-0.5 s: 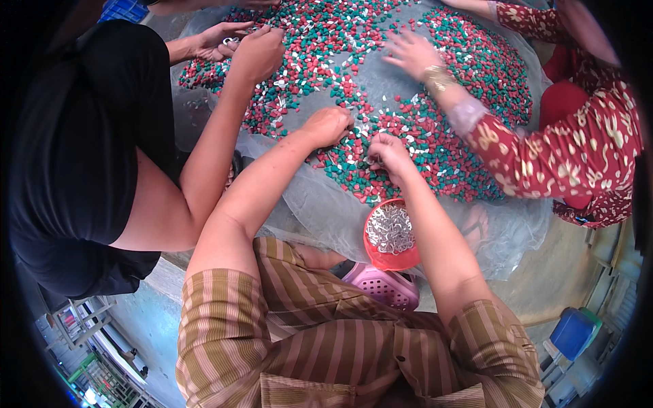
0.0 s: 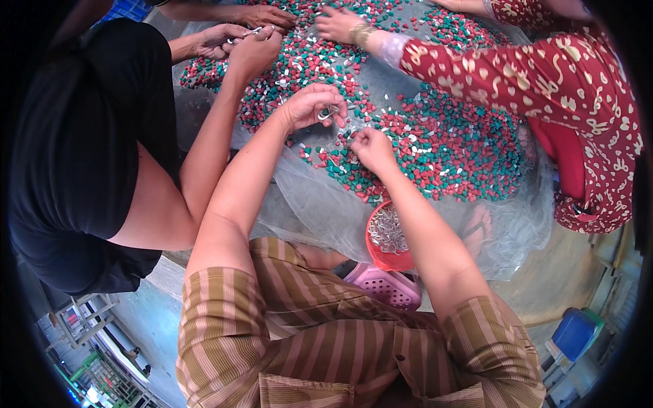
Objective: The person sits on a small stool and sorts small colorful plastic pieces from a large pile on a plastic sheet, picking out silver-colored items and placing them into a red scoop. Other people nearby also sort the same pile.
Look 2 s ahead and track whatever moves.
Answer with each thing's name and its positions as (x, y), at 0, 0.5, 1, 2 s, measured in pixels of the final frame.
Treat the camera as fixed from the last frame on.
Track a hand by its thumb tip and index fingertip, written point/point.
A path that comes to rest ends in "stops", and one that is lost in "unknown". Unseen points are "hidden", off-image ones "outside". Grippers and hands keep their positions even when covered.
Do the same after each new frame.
bunch of silver metal hooks: (325, 114) hidden hidden (320, 127)
bunch of silver metal hooks: (353, 137) (331, 158) (408, 153) hidden
left hand: (339, 99)/(337, 105) (337, 105)/(328, 106) (257, 102)/(259, 90) (324, 136)/(325, 132)
right hand: (352, 146)/(354, 144) (333, 164)/(338, 159) (395, 137)/(396, 136) (352, 145)/(342, 137)

